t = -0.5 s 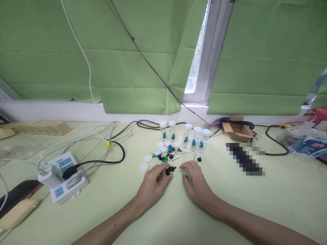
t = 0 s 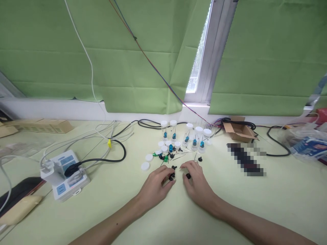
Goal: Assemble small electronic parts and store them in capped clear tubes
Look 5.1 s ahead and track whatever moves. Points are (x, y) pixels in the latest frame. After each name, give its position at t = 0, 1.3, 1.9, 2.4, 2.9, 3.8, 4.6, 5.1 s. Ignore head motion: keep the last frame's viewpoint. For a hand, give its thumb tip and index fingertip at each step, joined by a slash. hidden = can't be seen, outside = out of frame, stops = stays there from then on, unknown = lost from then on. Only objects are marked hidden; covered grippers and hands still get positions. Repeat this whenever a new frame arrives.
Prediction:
left hand: (174, 180)/(177, 176) (174, 181)/(178, 175) (174, 180)/(178, 176) (174, 180)/(178, 175) (174, 180)/(178, 176) (172, 175)/(176, 170) stops
right hand: (187, 177)/(180, 171) (187, 163)/(183, 160) (186, 163)/(186, 165) (186, 164)/(187, 166) (187, 163)/(187, 166) (191, 161)/(189, 164) (191, 164)/(188, 167) (191, 164)/(188, 168)

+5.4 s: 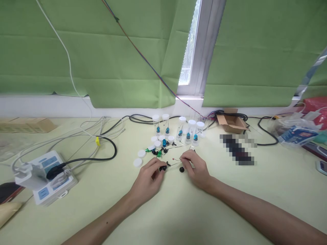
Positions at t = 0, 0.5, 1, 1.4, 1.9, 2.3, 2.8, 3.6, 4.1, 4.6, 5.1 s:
small metal hex key: (177, 160) (177, 160) (175, 162) (173, 166) (172, 169) hidden hidden (173, 167) (172, 167) (171, 168) (171, 170)
left hand: (163, 170)/(169, 168) (163, 172)/(170, 170) (164, 175)/(172, 173) (163, 175)/(172, 173) (168, 176)/(174, 178) (165, 166)/(167, 167) (167, 169)/(169, 170) (169, 173)/(172, 176) (169, 173)/(170, 175) (169, 176)/(171, 170) (152, 164)/(152, 168)
right hand: (185, 158)/(181, 162) (184, 159)/(180, 162) (181, 162)/(178, 165) (179, 167)/(174, 169) (179, 170)/(173, 170) (180, 163)/(177, 161) (175, 170)/(172, 163) (177, 167)/(172, 170) (174, 171)/(172, 173) (174, 170)/(170, 172) (176, 169)/(170, 169)

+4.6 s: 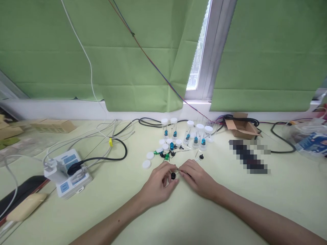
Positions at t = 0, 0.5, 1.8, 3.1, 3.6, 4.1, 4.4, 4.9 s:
small metal hex key: (179, 170) (180, 173) (179, 175) (179, 175) (179, 175) (179, 175) (179, 175) (182, 178)
left hand: (178, 178)/(180, 172) (161, 165)/(161, 170) (163, 168)/(160, 177) (168, 167)/(167, 173) (168, 168)/(169, 174) (167, 182)/(174, 171) (173, 178)/(177, 176) (175, 176)/(168, 180)
right hand: (182, 173)/(178, 175) (184, 171)/(179, 172) (191, 159)/(192, 167) (193, 166)/(193, 171) (206, 170)/(195, 170) (194, 161)/(193, 167) (191, 165)/(188, 165) (185, 181)/(178, 183)

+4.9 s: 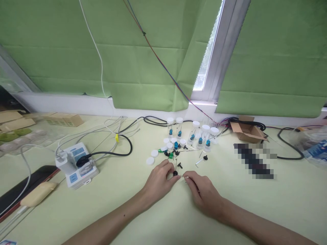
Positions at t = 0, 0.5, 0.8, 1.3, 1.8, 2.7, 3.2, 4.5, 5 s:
left hand: (179, 174)/(172, 178) (180, 178)/(175, 176) (175, 184)/(177, 171) (164, 152)/(166, 154) (167, 150)/(169, 154) (165, 149)/(167, 153) (167, 137)/(169, 140) (172, 171)/(174, 176) (172, 171)/(174, 177)

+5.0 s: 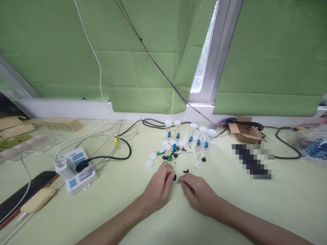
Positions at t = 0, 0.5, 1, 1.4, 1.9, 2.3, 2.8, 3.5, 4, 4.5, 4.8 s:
left hand: (171, 174)/(172, 180) (171, 173)/(172, 179) (171, 174)/(173, 180) (172, 174)/(173, 180) (173, 177)/(174, 181) (173, 177)/(175, 182) (174, 178)/(176, 182) (176, 180)/(179, 183) (177, 176)/(177, 184) (178, 172)/(176, 184) (180, 172)/(175, 185)

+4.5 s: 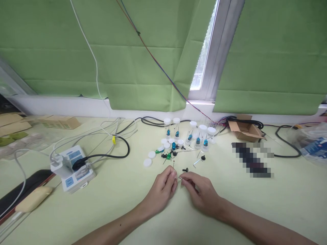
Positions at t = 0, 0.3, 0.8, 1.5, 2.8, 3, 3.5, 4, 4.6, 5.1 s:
left hand: (177, 171)/(174, 183) (179, 171)/(173, 184) (178, 173)/(174, 186) (178, 173)/(174, 186) (176, 180)/(180, 186) (177, 181)/(180, 186) (165, 166)/(169, 166) (173, 180)/(178, 173) (174, 174)/(176, 175) (177, 176)/(178, 176)

